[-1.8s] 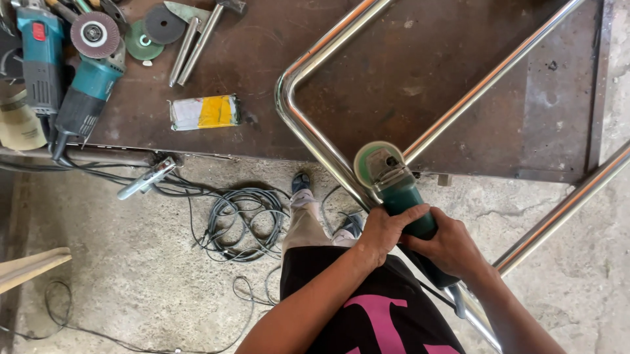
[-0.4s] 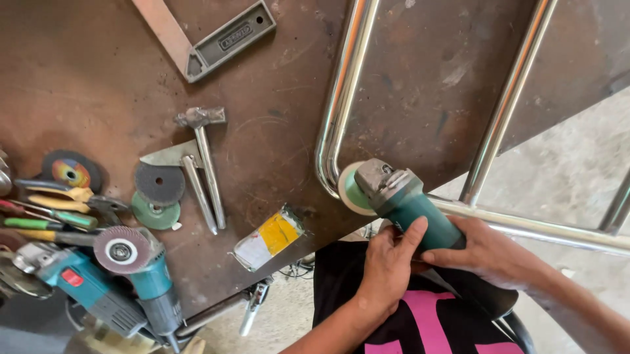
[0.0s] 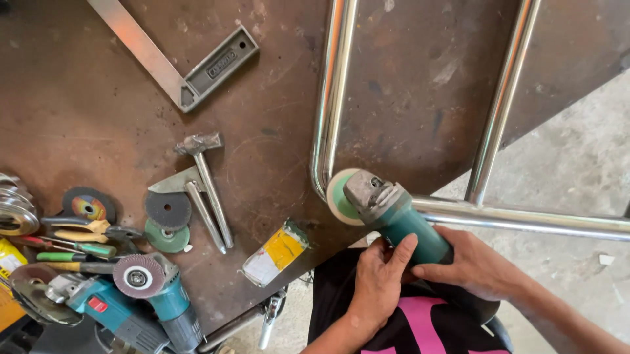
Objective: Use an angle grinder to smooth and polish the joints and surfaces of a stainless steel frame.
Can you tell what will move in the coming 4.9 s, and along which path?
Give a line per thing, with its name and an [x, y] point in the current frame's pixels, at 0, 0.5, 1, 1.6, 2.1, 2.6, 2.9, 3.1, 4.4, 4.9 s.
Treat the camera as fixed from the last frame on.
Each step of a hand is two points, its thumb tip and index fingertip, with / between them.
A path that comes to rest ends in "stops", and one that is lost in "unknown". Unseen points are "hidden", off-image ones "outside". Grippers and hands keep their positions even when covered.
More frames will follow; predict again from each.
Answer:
teal angle grinder with green polishing pad: [411, 234] [400, 215] [407, 196] [401, 171] [360, 138] [365, 140] [359, 141] [358, 143] [340, 147] [368, 144]
polishing compound bar in yellow and white wrapper: [276, 254] [276, 254] [276, 254] [266, 247] [258, 203] [260, 127] [264, 124] [262, 132] [239, 221] [239, 221]
left hand: [413, 242]/[409, 250] [406, 213]/[393, 219] [414, 201]/[393, 208] [323, 236]/[284, 209] [267, 219]/[246, 185] [274, 148]/[252, 106] [281, 147]/[262, 103] [277, 153]/[256, 111] [327, 166]/[361, 174] [367, 168]/[389, 163]
right hand: [421, 273]/[423, 253] [407, 244]/[407, 229] [415, 231]/[411, 222] [399, 211]/[417, 185] [362, 180]/[383, 141] [349, 175]/[367, 169] [348, 171]/[365, 171] [348, 175]/[364, 169] [336, 185]/[365, 149] [376, 179]/[391, 153]

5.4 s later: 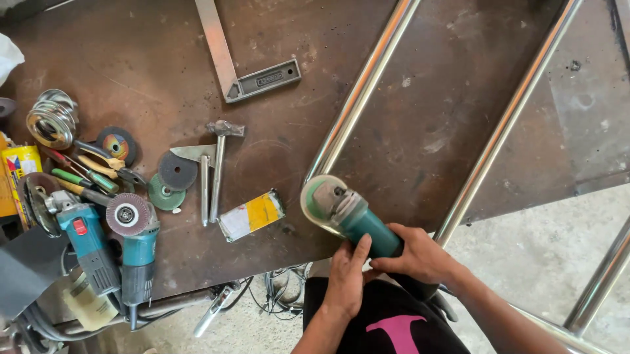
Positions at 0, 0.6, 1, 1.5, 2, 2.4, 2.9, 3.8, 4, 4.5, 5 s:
teal angle grinder with green polishing pad: [370, 232] [393, 233] [397, 235] [388, 263] [386, 269] [390, 285] [486, 288] [462, 266] [473, 253] [466, 255] [457, 239]
left hand: [364, 239]/[373, 234] [394, 237]/[393, 229] [396, 240]/[393, 234] [381, 267]/[387, 263] [379, 270]/[384, 268] [395, 298]/[395, 283] outside/[460, 291] [363, 233]/[352, 255] [357, 226]/[355, 244] [366, 219]/[359, 230] [370, 220]/[364, 229]
right hand: [378, 266]/[382, 243] [396, 264]/[396, 246] [396, 267]/[395, 250] [393, 297]/[395, 272] [386, 301]/[391, 279] [387, 324]/[400, 297] [464, 323]/[469, 281] [439, 283]/[465, 258] [445, 270]/[473, 246] [438, 273]/[469, 247] [433, 262]/[469, 237]

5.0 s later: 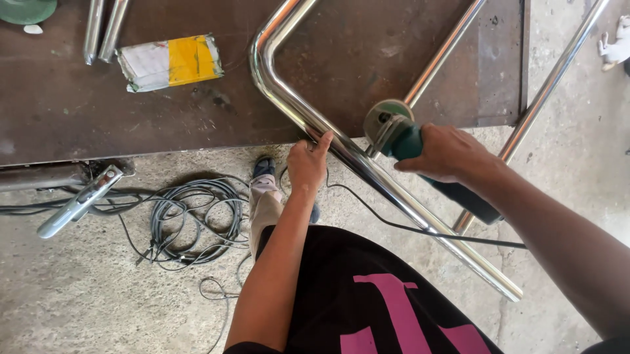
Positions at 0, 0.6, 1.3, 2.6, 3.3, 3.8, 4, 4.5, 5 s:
teal angle grinder with green polishing pad: [415, 149] [415, 160] [415, 176] [407, 173] [411, 172] [412, 174] [411, 174] [415, 172] [429, 144]
polishing compound bar in yellow and white wrapper: [170, 63] [170, 63] [170, 63] [170, 63] [170, 63] [201, 33] [199, 39] [280, 47] [401, 48]
left hand: [333, 134]/[321, 153] [333, 132]/[317, 149] [317, 134]/[305, 153] [316, 130]/[305, 150] [328, 127]/[307, 147] [187, 86]/[171, 25] [177, 85]/[171, 23] [249, 93]/[244, 45] [331, 96]/[359, 54]
right hand: [394, 168]/[423, 152] [395, 177]/[419, 159] [396, 191]/[413, 172] [388, 189]/[403, 170] [389, 187]/[405, 171] [397, 186]/[408, 168] [396, 186]/[408, 167] [392, 180]/[408, 172] [413, 142]/[412, 142]

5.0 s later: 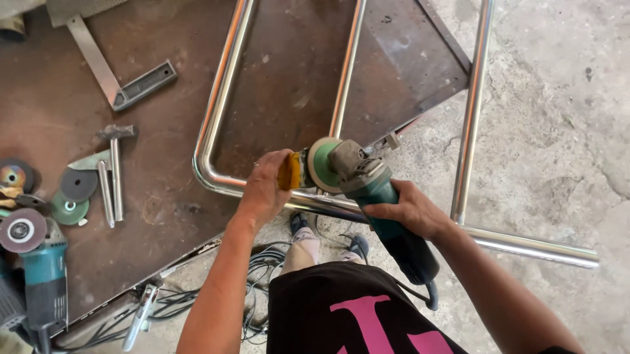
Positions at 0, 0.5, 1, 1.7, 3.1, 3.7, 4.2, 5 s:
teal angle grinder with green polishing pad: [382, 202] [394, 199] [382, 212] [370, 209] [414, 219] [412, 228] [410, 238] [419, 235]
polishing compound bar in yellow and white wrapper: [292, 170] [281, 180] [293, 232] [299, 239] [294, 236] [294, 249] stops
left hand: [287, 195]/[291, 153] [285, 204]/[274, 167] [290, 252]/[286, 223] [295, 260]/[289, 230] [293, 255]/[286, 226] [281, 259]/[285, 219] [282, 259]/[294, 223] [288, 257]/[296, 224]
right hand: [363, 211]/[369, 204] [374, 217]/[386, 201] [364, 230]/[378, 210] [353, 226]/[366, 203] [394, 238]/[408, 221] [392, 209]/[402, 227] [394, 220]/[399, 241] [400, 222]/[414, 235]

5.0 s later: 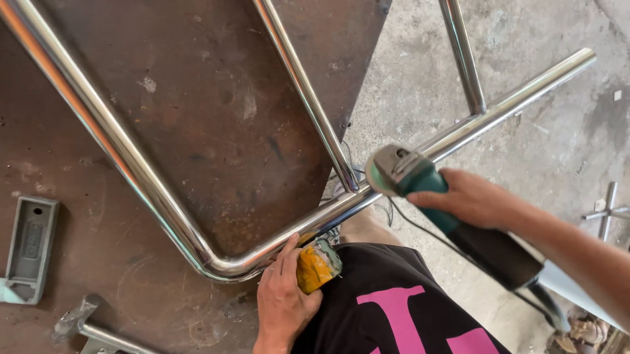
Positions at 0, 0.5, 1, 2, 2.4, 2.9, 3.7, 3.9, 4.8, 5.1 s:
teal angle grinder with green polishing pad: [439, 201] [430, 181] [428, 175] [443, 197] [445, 226] [459, 212] [482, 201] [471, 208] [528, 180] [554, 156]
polishing compound bar in yellow and white wrapper: [314, 266] [314, 265] [316, 267] [313, 265] [311, 262] [309, 262] [306, 261] [306, 258] [288, 264] [220, 282]
left hand: [311, 288]/[299, 252] [309, 289]/[299, 250] [307, 291]/[298, 253] [309, 291]/[297, 250] [306, 286]/[297, 246] [305, 284]/[295, 247] [307, 287]/[297, 247] [307, 285]/[297, 246] [296, 293]/[278, 247] [223, 294]/[217, 271]
right hand: [415, 198]/[430, 197] [388, 172]/[433, 184] [381, 168]/[417, 176] [405, 181]/[433, 197] [412, 217]/[433, 217] [429, 203]/[446, 203] [457, 195]/[469, 197] [446, 207]/[457, 205] [508, 179]/[513, 172] [530, 149]/[538, 151]

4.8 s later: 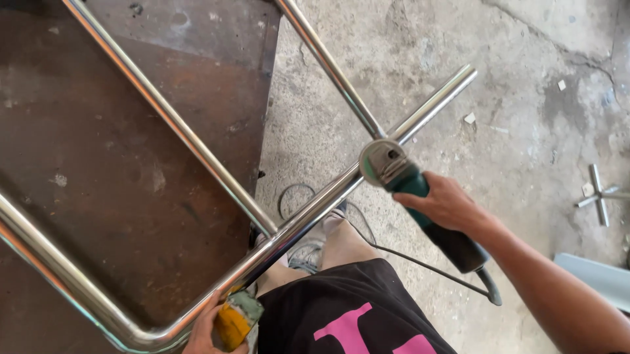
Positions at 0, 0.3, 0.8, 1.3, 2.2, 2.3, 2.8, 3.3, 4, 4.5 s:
teal angle grinder with green polishing pad: [418, 197] [437, 170] [477, 145] [533, 68] [433, 10] [425, 35] [378, 230] [273, 336] [253, 319] [292, 352]
polishing compound bar in yellow and white wrapper: [236, 320] [175, 351] [317, 306] [404, 226] [370, 274] [358, 303] outside outside outside [424, 251]
left hand: [246, 348]/[223, 304] outside/[173, 340] [340, 317]/[304, 288] [416, 237]/[394, 209] [374, 280]/[352, 266] [360, 312]/[347, 300] [378, 340]/outside [299, 345]/outside outside [426, 244]/[425, 251]
right hand: [398, 201]/[409, 191] [410, 170]/[429, 167] [462, 139]/[469, 145] [514, 71]/[534, 69] [429, 22]/[422, 21] [420, 47]/[416, 41] [375, 266]/[357, 236] outside/[258, 330] [267, 349]/[248, 312] outside/[284, 337]

